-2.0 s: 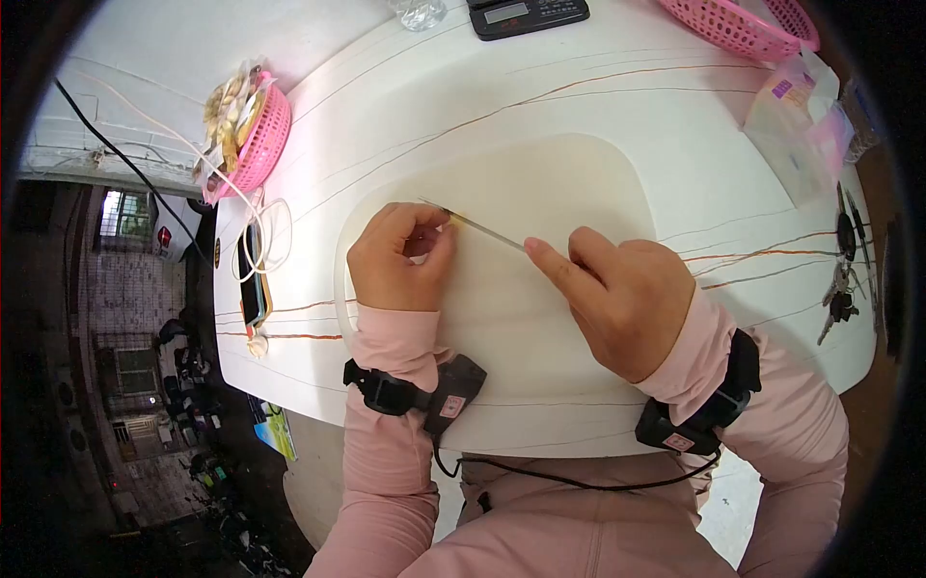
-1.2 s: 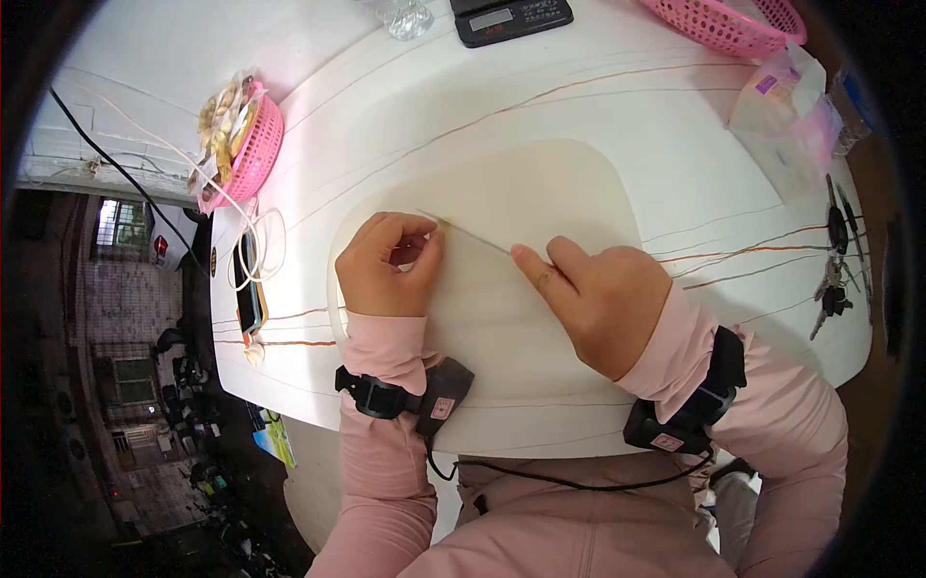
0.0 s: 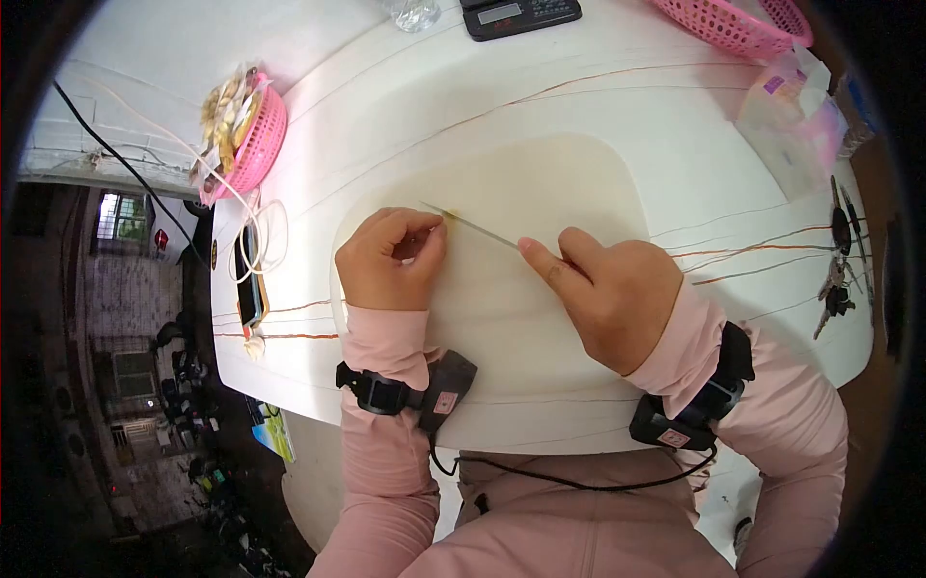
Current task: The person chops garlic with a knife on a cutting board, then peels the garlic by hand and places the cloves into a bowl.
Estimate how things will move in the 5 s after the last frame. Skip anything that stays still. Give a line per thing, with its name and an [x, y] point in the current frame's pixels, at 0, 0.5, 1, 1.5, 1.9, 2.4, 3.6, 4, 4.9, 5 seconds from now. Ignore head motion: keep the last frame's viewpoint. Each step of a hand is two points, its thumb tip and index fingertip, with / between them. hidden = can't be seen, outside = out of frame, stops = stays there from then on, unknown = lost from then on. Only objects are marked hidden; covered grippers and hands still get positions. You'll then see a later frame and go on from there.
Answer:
small knife with red handle: [496, 237] [489, 243] [494, 239] [488, 245] [488, 244] [490, 242] [488, 247] [486, 250] [503, 202] [504, 203]
right hand: [580, 287]/[533, 242] [562, 298]/[530, 253] [569, 291]/[540, 249] [573, 296]/[523, 253] [572, 297]/[525, 254] [574, 292]/[526, 251] [573, 292]/[525, 253] [572, 298]/[521, 257] [584, 265]/[543, 212] [584, 264]/[543, 210]

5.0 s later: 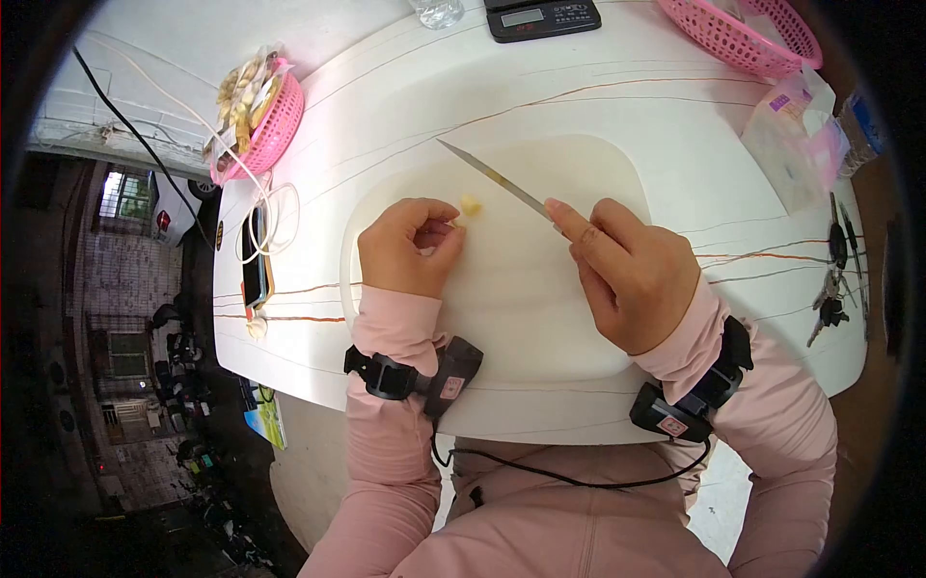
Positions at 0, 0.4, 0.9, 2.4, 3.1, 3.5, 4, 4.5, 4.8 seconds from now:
small knife with red handle: [521, 195] [522, 195] [520, 221] [512, 232] [510, 238] [508, 238] [503, 241] [503, 239] [510, 234]
left hand: [455, 229]/[448, 214] [480, 223]/[461, 205] [479, 224]/[455, 206] [464, 222]/[457, 211] stops
right hand: [593, 258]/[558, 203] [595, 252]/[555, 200] [594, 281]/[561, 231] [582, 282]/[547, 242] [580, 302]/[543, 251] [583, 305]/[544, 248] [577, 305]/[534, 251] [566, 307]/[537, 253] [576, 306]/[542, 248]

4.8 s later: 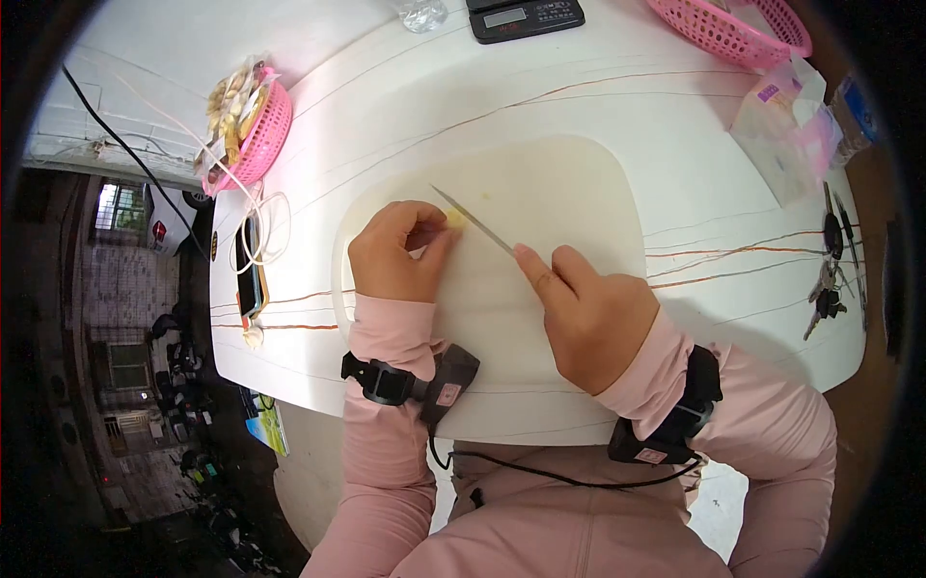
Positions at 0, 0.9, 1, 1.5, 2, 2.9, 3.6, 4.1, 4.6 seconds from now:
small knife with red handle: [495, 238] [495, 248] [495, 250] [498, 243] [487, 253] [487, 247] [485, 249] [477, 243] [464, 237]
right hand: [563, 308]/[527, 251] [565, 313]/[531, 260] [562, 315]/[527, 265] [564, 314]/[536, 254] [559, 312]/[520, 264] [555, 312]/[525, 255] [559, 311]/[523, 257] [547, 291]/[509, 250] [533, 291]/[498, 250]

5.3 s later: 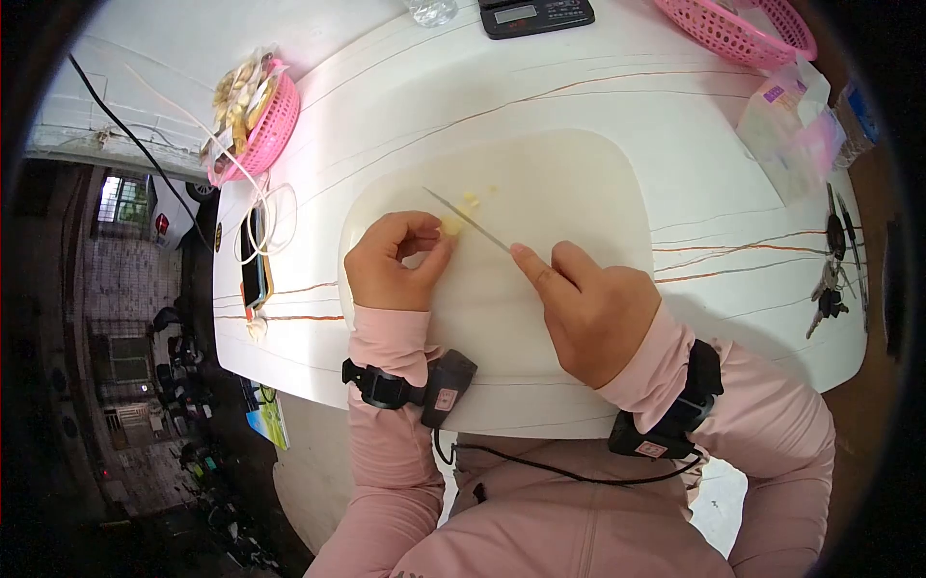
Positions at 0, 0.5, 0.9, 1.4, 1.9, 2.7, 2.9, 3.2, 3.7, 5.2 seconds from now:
small knife with red handle: [491, 237] [487, 246] [483, 252] [482, 248] [486, 252] [473, 247] [475, 249] [493, 249] [494, 240] hidden
right hand: [559, 307]/[528, 248] [559, 311]/[526, 255] [554, 314]/[513, 263] [545, 314]/[519, 263] [558, 311]/[519, 264] [541, 309]/[502, 257] [539, 313]/[512, 263] [558, 314]/[532, 261] [562, 303]/[529, 251] unknown

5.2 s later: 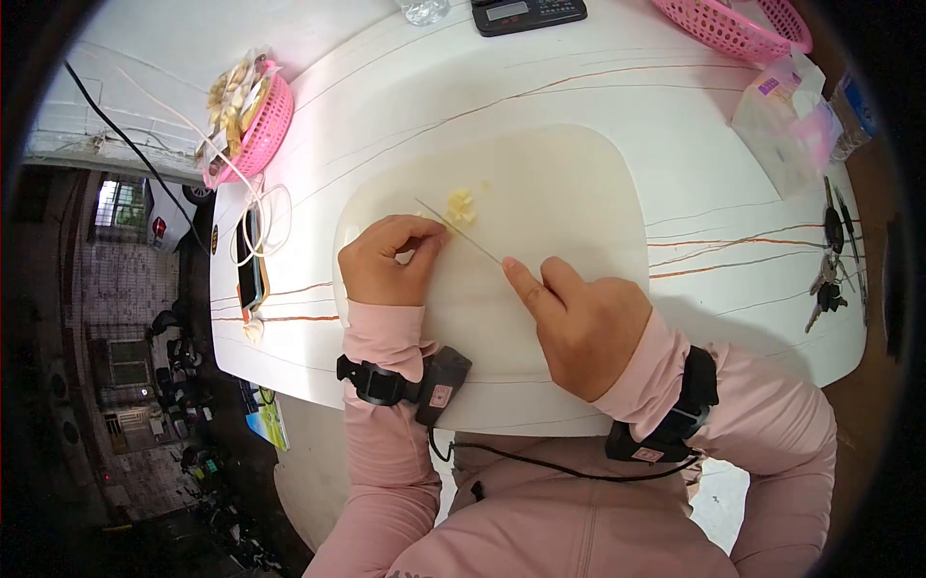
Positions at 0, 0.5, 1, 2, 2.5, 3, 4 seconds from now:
small knife with red handle: hidden [486, 255] [483, 247] [492, 227] [499, 224] [501, 221] [496, 241]
left hand: [436, 238]/[435, 226] [437, 238]/[435, 229] [437, 240]/[437, 232] [412, 220]/[413, 204] [413, 213]/[415, 203] [422, 217]/[422, 213] [396, 219]/[400, 205]

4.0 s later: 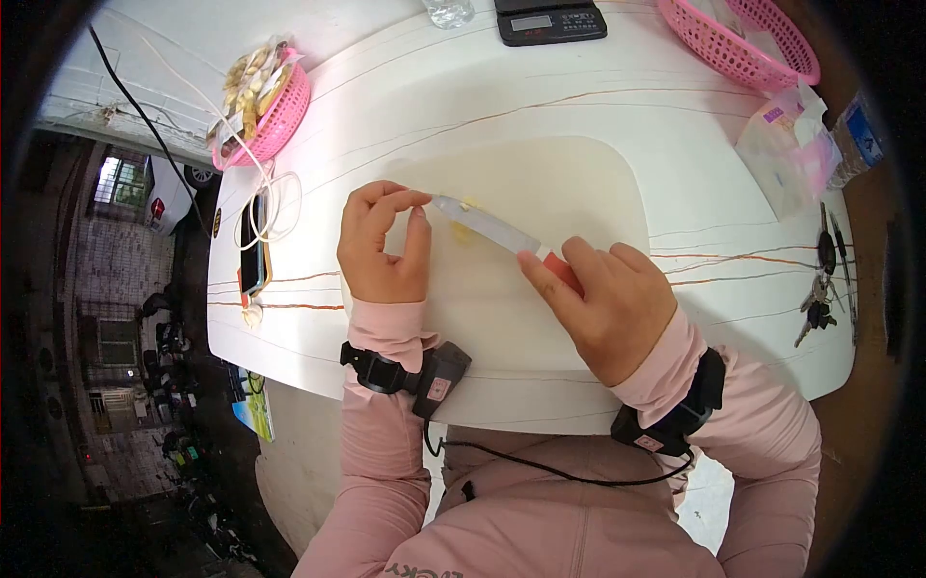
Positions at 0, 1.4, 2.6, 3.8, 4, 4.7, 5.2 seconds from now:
small knife with red handle: [514, 240] [513, 228] [520, 259] [565, 270] [555, 259] [551, 254] [547, 260]
left hand: [414, 212]/[421, 199] [383, 196]/[396, 194] [393, 190]/[407, 192] [386, 216]/[400, 229] [378, 252]/[395, 268] [361, 284]/[382, 297] [339, 244]/[343, 249]
right hand: [563, 278]/[526, 252] [584, 292]/[545, 254] [558, 309]/[558, 287] [574, 315]/[588, 305] [571, 308]/[578, 297] [567, 310]/[579, 297] [560, 329]/[575, 311]

